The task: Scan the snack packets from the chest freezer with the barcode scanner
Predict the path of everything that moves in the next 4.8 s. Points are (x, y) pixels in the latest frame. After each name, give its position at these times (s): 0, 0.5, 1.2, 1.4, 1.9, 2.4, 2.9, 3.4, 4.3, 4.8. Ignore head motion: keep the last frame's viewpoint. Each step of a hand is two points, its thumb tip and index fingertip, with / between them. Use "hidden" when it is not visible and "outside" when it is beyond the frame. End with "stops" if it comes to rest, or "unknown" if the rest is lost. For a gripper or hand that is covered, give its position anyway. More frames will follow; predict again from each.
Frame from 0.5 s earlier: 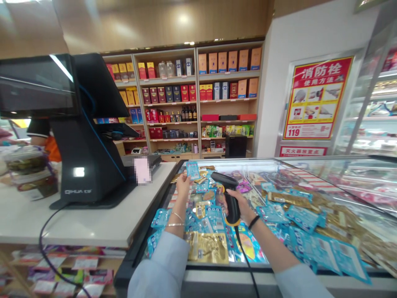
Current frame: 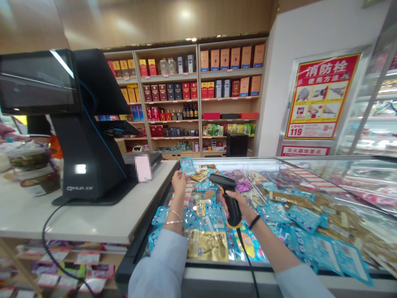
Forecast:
black and yellow barcode scanner: (230, 199) (230, 201) (294, 201) (338, 205) (382, 225) (376, 224) (381, 224) (390, 228) (236, 191) (226, 199)
blue snack packet: (191, 171) (189, 173) (243, 190) (282, 195) (296, 222) (310, 217) (312, 214) (313, 214) hidden hidden
right hand: (226, 192)/(222, 196) (227, 190)/(222, 195) (292, 189)/(284, 196) (337, 193)/(320, 195) (390, 217)/(365, 211) (382, 217)/(361, 212) (388, 218)/(366, 214) outside/(374, 217) (233, 183)/(230, 187) (222, 191)/(221, 196)

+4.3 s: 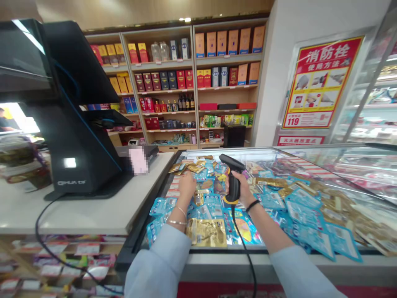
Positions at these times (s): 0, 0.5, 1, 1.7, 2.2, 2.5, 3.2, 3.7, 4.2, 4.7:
black and yellow barcode scanner: (233, 179) (223, 188) (224, 187) (227, 186) (225, 187) (226, 187) (226, 187) (226, 186) (226, 186) (276, 185)
blue snack packet: (200, 176) (203, 177) (201, 173) (199, 167) (192, 162) (193, 162) (194, 163) (193, 163) (190, 165) (219, 157)
right hand: (230, 171)/(227, 176) (218, 180)/(218, 185) (221, 179)/(220, 183) (222, 177)/(221, 182) (221, 179)/(219, 184) (222, 179)/(219, 184) (222, 178)/(217, 182) (222, 178)/(219, 185) (224, 178)/(219, 181) (275, 174)/(263, 178)

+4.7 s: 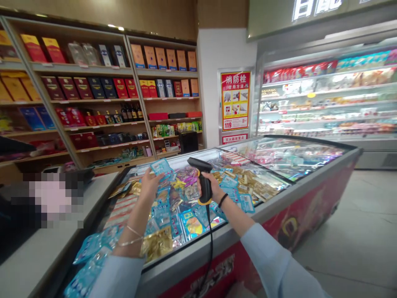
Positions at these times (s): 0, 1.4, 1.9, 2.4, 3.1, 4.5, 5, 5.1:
black and yellow barcode scanner: (204, 180) (251, 179) (253, 177) (256, 177) (227, 175) (172, 192) stops
blue snack packet: (161, 168) (214, 180) (231, 185) (232, 186) hidden hidden hidden hidden
left hand: (165, 173)/(158, 166) (220, 180)/(213, 177) (239, 217)/(234, 186) (239, 207)/(232, 181) (178, 165)/(170, 152) unknown
right hand: (201, 172)/(196, 177) (252, 173)/(245, 174) (254, 173)/(247, 173) (257, 172)/(250, 172) (228, 171)/(221, 171) (168, 187)/(166, 190) stops

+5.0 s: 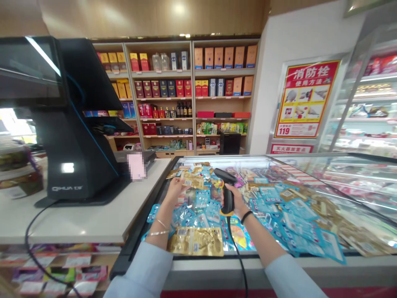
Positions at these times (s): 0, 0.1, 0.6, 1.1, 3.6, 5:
black and yellow barcode scanner: (227, 191) (227, 191) (224, 197) (223, 198) (363, 218) (371, 219)
gold snack packet: (192, 180) (193, 176) (196, 174) (195, 172) hidden (277, 195)
left hand: (186, 179)/(183, 180) (186, 178)/(186, 177) (188, 176)/(188, 171) (186, 174)/(187, 171) unknown
right hand: (225, 183)/(220, 187) (224, 183)/(220, 188) (220, 189)/(215, 192) (219, 190)/(214, 194) (368, 210)/(348, 207) (379, 212)/(356, 207)

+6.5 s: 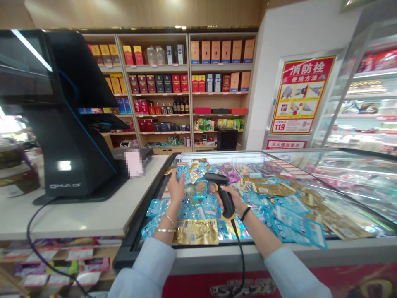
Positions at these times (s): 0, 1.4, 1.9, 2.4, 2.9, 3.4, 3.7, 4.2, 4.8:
black and yellow barcode scanner: (224, 195) (226, 193) (268, 185) (339, 204) (337, 207) (344, 210) (346, 211) (347, 212) (318, 198)
blue snack packet: (182, 175) (182, 177) (206, 180) (232, 184) (259, 187) (268, 186) (266, 186) stops
right hand: (220, 186)/(217, 194) (224, 183)/(220, 191) (267, 177)/(260, 182) (342, 197)/(325, 195) (341, 201)/(326, 200) (349, 203)/(333, 201) (349, 203)/(332, 201) (352, 203)/(334, 201) (320, 192)/(305, 190)

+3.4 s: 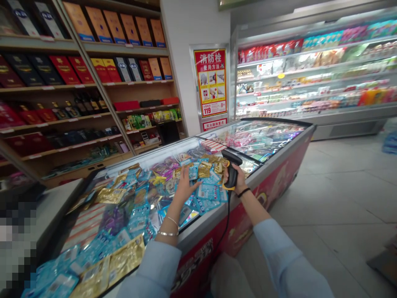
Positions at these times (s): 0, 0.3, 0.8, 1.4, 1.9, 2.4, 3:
black and yellow barcode scanner: (231, 170) (232, 170) (233, 170) (210, 172) (150, 192) (152, 192) (148, 202)
blue snack packet: hidden hidden hidden hidden (128, 203) (131, 205) (89, 199)
left hand: (200, 181)/(189, 166) (199, 181)/(187, 166) (200, 181)/(188, 166) (154, 172)/(144, 160) (132, 205)/(131, 205) (133, 208)/(129, 202) (83, 198)/(69, 190)
right hand: (232, 164)/(226, 166) (232, 164)/(226, 166) (233, 164)/(227, 166) (210, 167)/(203, 169) (144, 187)/(146, 195) (147, 185)/(149, 198) (139, 197)/(138, 203)

